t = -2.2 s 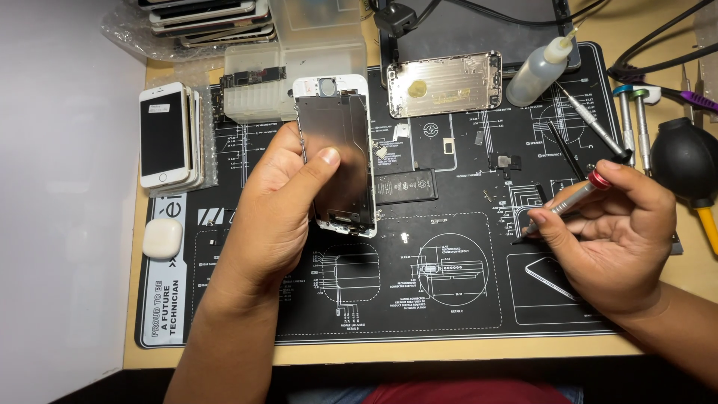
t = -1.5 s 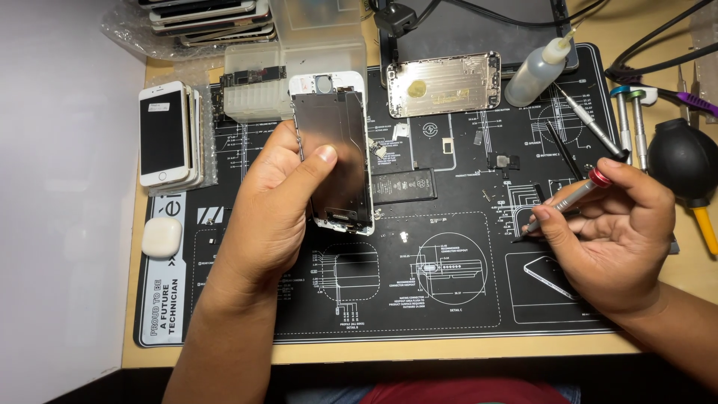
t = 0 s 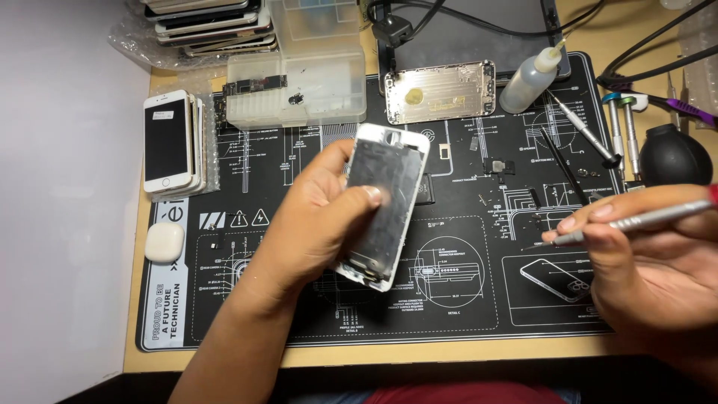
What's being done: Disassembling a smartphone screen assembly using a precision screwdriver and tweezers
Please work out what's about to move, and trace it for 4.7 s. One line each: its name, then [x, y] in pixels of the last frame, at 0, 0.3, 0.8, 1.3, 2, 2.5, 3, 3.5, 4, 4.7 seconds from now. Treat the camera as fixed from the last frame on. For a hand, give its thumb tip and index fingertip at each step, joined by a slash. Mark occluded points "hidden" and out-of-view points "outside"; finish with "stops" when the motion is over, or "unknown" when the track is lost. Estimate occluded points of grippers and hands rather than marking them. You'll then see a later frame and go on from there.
white-framed phone screen assembly: [380, 206] [422, 237] [444, 266] [448, 273] [436, 267] [434, 270] [433, 269] [428, 264] stops
silver precision screwdriver with red cap: [634, 222] [645, 191] [639, 242] [626, 254] [618, 280] [603, 288] [592, 286] [581, 279] [580, 265] [571, 260]
left hand: [383, 194]/[378, 163] [426, 219]/[434, 186] [464, 241]/[468, 199] [465, 249]/[462, 219] [452, 213]/[459, 217] [450, 212]/[458, 214] [451, 210]/[457, 212] [444, 201]/[452, 198] [443, 202]/[451, 199] [440, 201]/[446, 199]
right hand: [594, 211]/[598, 225] [629, 186]/[593, 203] [661, 234]/[615, 243] [621, 210]/[572, 255] [591, 220]/[564, 239] [550, 258]/outside [537, 272]/[667, 288] [534, 260]/[689, 314] [535, 256]/[656, 287] [518, 251]/[674, 279]

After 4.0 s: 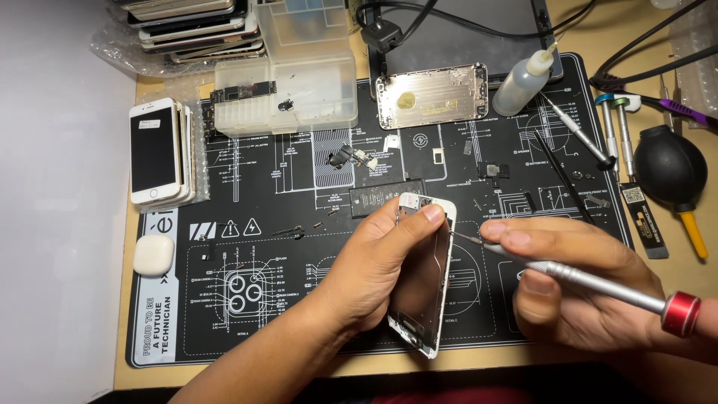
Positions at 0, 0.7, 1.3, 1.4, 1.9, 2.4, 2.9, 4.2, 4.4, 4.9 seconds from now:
white-framed phone screen assembly: [423, 274] [422, 273] [421, 272] [422, 273] [417, 270] [419, 271] [414, 266] [383, 237] stops
silver precision screwdriver with red cap: [579, 277] [570, 272] [568, 260] [570, 259] [563, 257] [572, 251] [596, 260] [562, 208] [560, 208] [565, 210]
left hand: [437, 210]/[446, 206] [435, 209]/[441, 206] [433, 207]/[438, 206] [434, 207]/[444, 204] [429, 204]/[435, 205] [432, 207]/[440, 204] [422, 203]/[432, 204] [375, 171]/[389, 171] stops
right hand: [532, 266]/[659, 304] [515, 260]/[679, 297] [504, 249]/[512, 233] [508, 254]/[659, 264] [518, 250]/[612, 232] [527, 258]/[698, 266] [533, 277]/[519, 231] [545, 220]/[605, 186] [544, 220]/[601, 186] [544, 219]/[612, 180]

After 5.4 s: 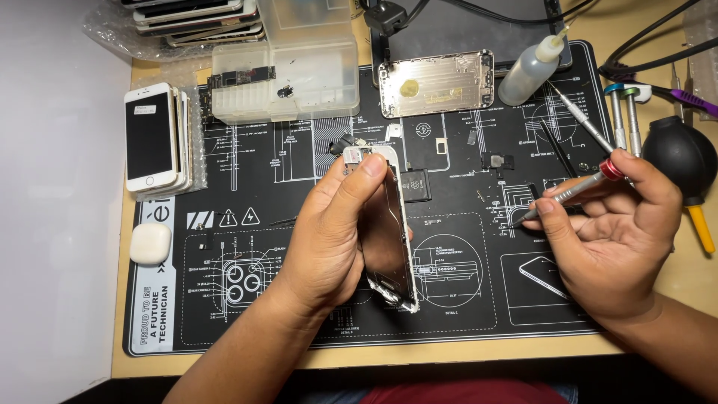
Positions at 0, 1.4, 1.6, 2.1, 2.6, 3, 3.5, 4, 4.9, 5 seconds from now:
white-framed phone screen assembly: [384, 228] [386, 229] [386, 229] [385, 229] [384, 229] [394, 225] [425, 229] [432, 241] stops
silver precision screwdriver with red cap: [565, 195] [566, 194] [568, 194] [560, 196] [561, 196] [594, 200] [618, 169] [604, 219] [595, 213] [595, 212]
left hand: [380, 159]/[393, 164] [382, 162]/[393, 159] [384, 161]/[394, 157] [382, 161]/[396, 157] [381, 160]/[392, 156] [383, 166]/[402, 150] [441, 217]/[432, 202] [451, 236]/[432, 211] [450, 233]/[428, 214] [451, 235]/[438, 214]
right hand: [548, 204]/[619, 160] [541, 203]/[611, 159] [541, 203]/[613, 157] [534, 205]/[601, 154] [536, 204]/[605, 153] [560, 202]/[661, 163] [577, 148]/[602, 169] [580, 218]/outside [566, 217]/[710, 213] [566, 215]/[713, 209]

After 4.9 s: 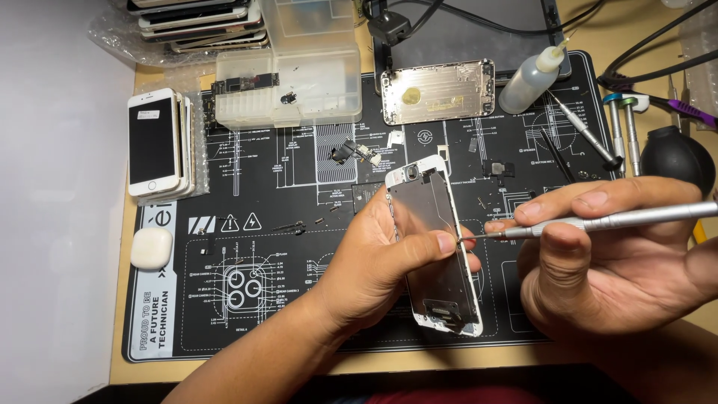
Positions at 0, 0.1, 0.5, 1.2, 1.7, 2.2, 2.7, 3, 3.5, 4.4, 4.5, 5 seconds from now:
white-framed phone screen assembly: [433, 246] [433, 246] [431, 245] [427, 238] [428, 237] [421, 232] [418, 229] [419, 229] [412, 216] [390, 190] stops
silver precision screwdriver with red cap: [597, 223] [597, 222] [596, 226] [590, 217] [587, 211] [581, 218] [576, 211] [569, 205] [637, 184] [558, 211] stops
left hand: [453, 241]/[431, 221] [453, 243]/[440, 222] [450, 242]/[419, 222] [448, 236]/[432, 233] [452, 232]/[438, 225] [445, 229]/[424, 211] [444, 225]/[439, 215] [441, 223]/[427, 203] [431, 214]/[407, 173] [403, 193]/[389, 153] [405, 194]/[390, 154] [407, 196]/[390, 159]
right hand: [568, 226]/[710, 225] [568, 224]/[713, 221] [561, 231]/[707, 225] [554, 222]/[706, 240] [572, 224]/[717, 199] [534, 214]/[710, 196] [541, 221]/[699, 198] [535, 219]/[685, 186] [650, 183]/[605, 175] [541, 225]/[604, 182] stops

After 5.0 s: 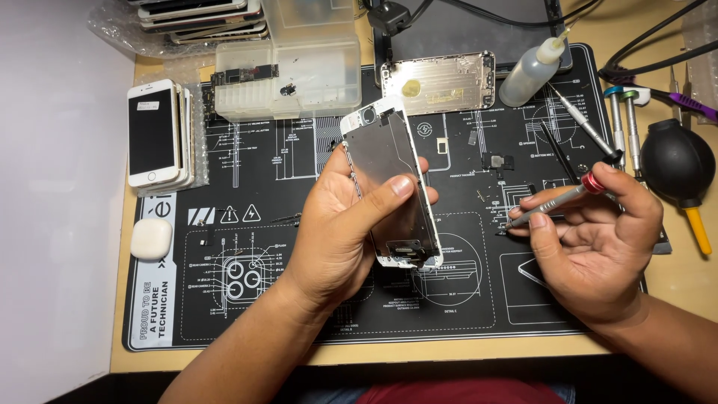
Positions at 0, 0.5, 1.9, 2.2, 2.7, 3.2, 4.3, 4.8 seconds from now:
silver precision screwdriver with red cap: [553, 204] [551, 200] [561, 192] [558, 190] [559, 189] [551, 188] [543, 207] [538, 203]
right hand: [537, 219]/[600, 174] [541, 218]/[597, 163] [549, 201]/[605, 151] [546, 203]/[600, 149] [539, 200]/[604, 151] [536, 205]/[596, 151] [520, 221]/[574, 156] [515, 217]/[567, 152]

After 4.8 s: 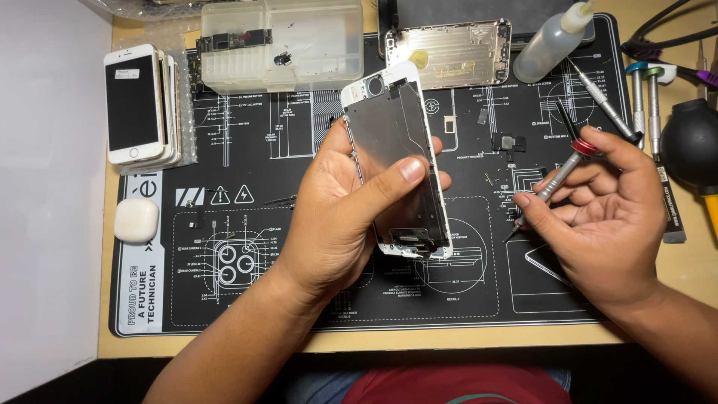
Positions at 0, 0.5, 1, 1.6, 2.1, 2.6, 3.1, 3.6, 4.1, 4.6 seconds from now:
white-framed phone screen assembly: [397, 162] [397, 160] [397, 161] [452, 229] [460, 230] [460, 224] stops
silver precision screwdriver with red cap: [551, 189] [540, 196] [544, 190] [566, 194] [594, 159] [578, 153] [606, 166] stops
left hand: [416, 166]/[401, 121] [417, 167]/[402, 119] [417, 167]/[402, 122] [448, 226]/[456, 180] [491, 249]/[497, 213] [494, 238]/[493, 205] [499, 243]/[493, 220] [498, 244]/[491, 221] [495, 243]/[489, 217] [496, 241]/[490, 210]
right hand: [524, 203]/[586, 134] [517, 213]/[567, 138] [519, 206]/[573, 135] [544, 203]/[617, 139] [578, 151]/[664, 85] [556, 146]/[650, 89] [583, 155]/[700, 102] [574, 174]/[717, 117] [566, 172]/[698, 115] [573, 168]/[711, 112]

